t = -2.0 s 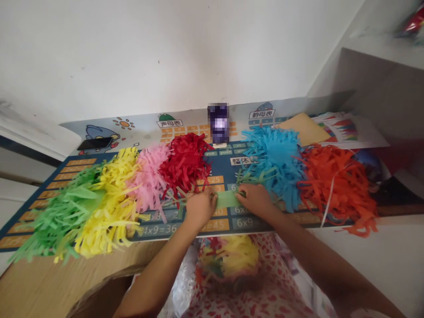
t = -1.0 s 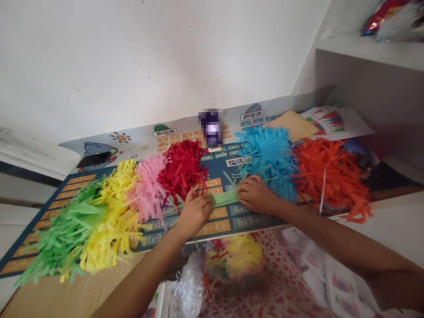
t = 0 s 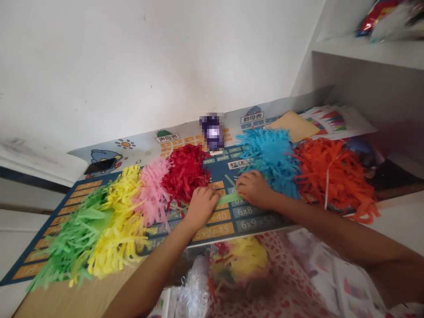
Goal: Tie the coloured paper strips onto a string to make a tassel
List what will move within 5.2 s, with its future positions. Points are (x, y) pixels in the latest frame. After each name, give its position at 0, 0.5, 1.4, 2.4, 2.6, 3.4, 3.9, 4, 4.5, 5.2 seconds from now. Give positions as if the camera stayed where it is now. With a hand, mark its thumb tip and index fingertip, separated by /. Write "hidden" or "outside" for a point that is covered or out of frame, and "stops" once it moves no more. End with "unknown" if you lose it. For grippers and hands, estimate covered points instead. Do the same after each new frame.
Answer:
green fringed paper tassel: (229, 199) (229, 197) (227, 196) (228, 196) (227, 196) (227, 197) (228, 197) (228, 196) (226, 197) (233, 230)
left hand: (216, 201)/(218, 199) (216, 203)/(219, 200) (212, 198)/(210, 201) (221, 200)/(220, 198) (219, 199)/(218, 198) (214, 201)/(213, 201) (216, 199)/(219, 195) (221, 202)/(226, 200) (222, 200)/(224, 196) (224, 217)/(226, 217)
right hand: (240, 192)/(240, 193) (239, 198)/(240, 194) (240, 190)/(243, 192) (235, 195)/(237, 194) (233, 195)/(235, 194) (239, 193)/(241, 194) (239, 192)/(238, 192) (236, 193)/(235, 194) (230, 197)/(233, 199) (226, 217)/(231, 217)

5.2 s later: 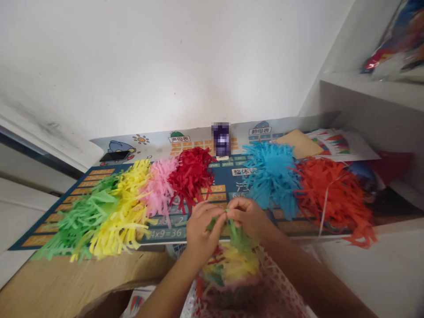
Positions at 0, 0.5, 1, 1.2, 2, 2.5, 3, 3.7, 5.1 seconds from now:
green fringed paper tassel: (231, 225) (223, 231) (207, 237) (202, 249) (211, 246) (214, 244) (215, 251) (214, 255) (226, 237)
small green twist tie: hidden hidden hidden hidden (220, 217) (225, 220) (227, 220) (227, 225) hidden
left hand: (224, 212)/(226, 213) (222, 219)/(225, 215) (199, 209)/(200, 222) (199, 213)/(201, 219) (216, 220)/(221, 220) (220, 223)/(222, 222) (223, 223)/(227, 223) (223, 227)/(225, 231) (230, 226)/(230, 225)
right hand: (225, 212)/(230, 215) (223, 210)/(227, 214) (241, 173)/(241, 174) (247, 173)/(248, 176) (223, 219)/(220, 219) (228, 218)/(229, 219) (231, 218)/(231, 220) (229, 225)/(229, 226) (237, 219)/(232, 222)

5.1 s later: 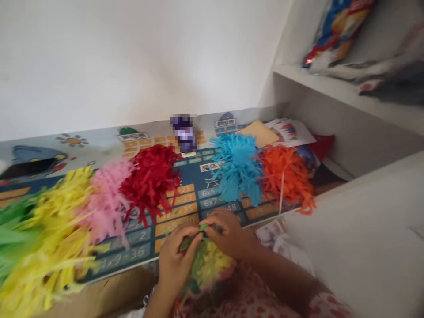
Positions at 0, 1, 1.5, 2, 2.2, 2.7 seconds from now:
green fringed paper tassel: (196, 247) (210, 245) (206, 250) (194, 267) (191, 285) outside
white string: (282, 190) (282, 190) (282, 190) (284, 193) (293, 206) (208, 311)
left hand: (200, 234)/(199, 232) (212, 226)/(209, 231) (207, 237)/(207, 236) (196, 246)/(198, 242) (190, 260)/(191, 249) outside
right hand: (207, 224)/(202, 228) (218, 212)/(215, 209) (283, 144)/(285, 143) (299, 134)/(294, 136) (283, 157)/(279, 157) outside

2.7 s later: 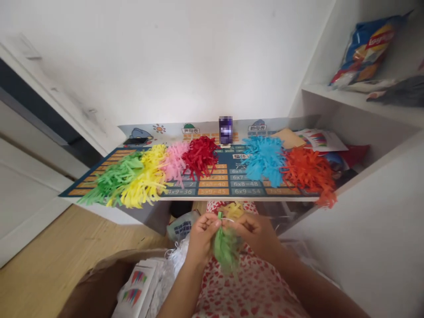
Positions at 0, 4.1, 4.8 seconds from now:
green fringed paper tassel: (225, 245) (303, 268) (275, 281)
multicoloured bunch of paper tassels: (232, 215) (258, 248) (255, 257)
white string: (229, 221) (209, 227) (307, 264)
left hand: (222, 220)/(217, 220) (129, 215)/(134, 225) (263, 239)/(261, 241)
right hand: (234, 222)/(239, 234) (376, 225)/(358, 240) (396, 244)/(356, 265)

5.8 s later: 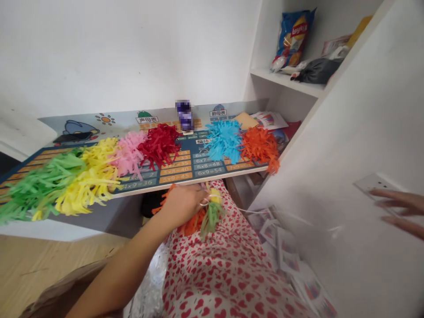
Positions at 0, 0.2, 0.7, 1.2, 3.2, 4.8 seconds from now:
green fringed paper tassel: (211, 218) (227, 224) (220, 220) (204, 209) (192, 216) hidden
multicoloured bunch of paper tassels: (193, 215) (210, 223) (201, 219) (186, 207) (211, 208) hidden
white string: (248, 210) (221, 209) (184, 202) (156, 191) (209, 223) (219, 213)
left hand: (207, 198)/(203, 199) (220, 205)/(217, 206) (174, 198)/(181, 201) (139, 194)/(148, 199) unknown

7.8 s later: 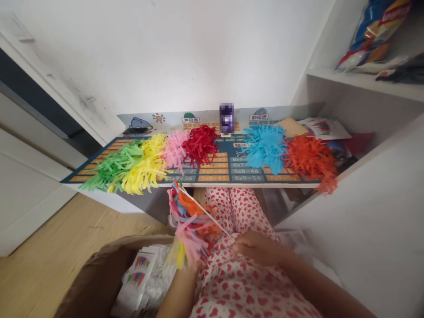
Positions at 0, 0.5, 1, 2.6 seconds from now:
multicoloured bunch of paper tassels: hidden hidden (221, 222) (240, 250)
white string: (209, 216) (230, 236) (220, 239) (206, 217)
right hand: (235, 249)/(241, 263) (242, 256)/(250, 262) (231, 242)/(233, 248) (209, 179)/(208, 182)

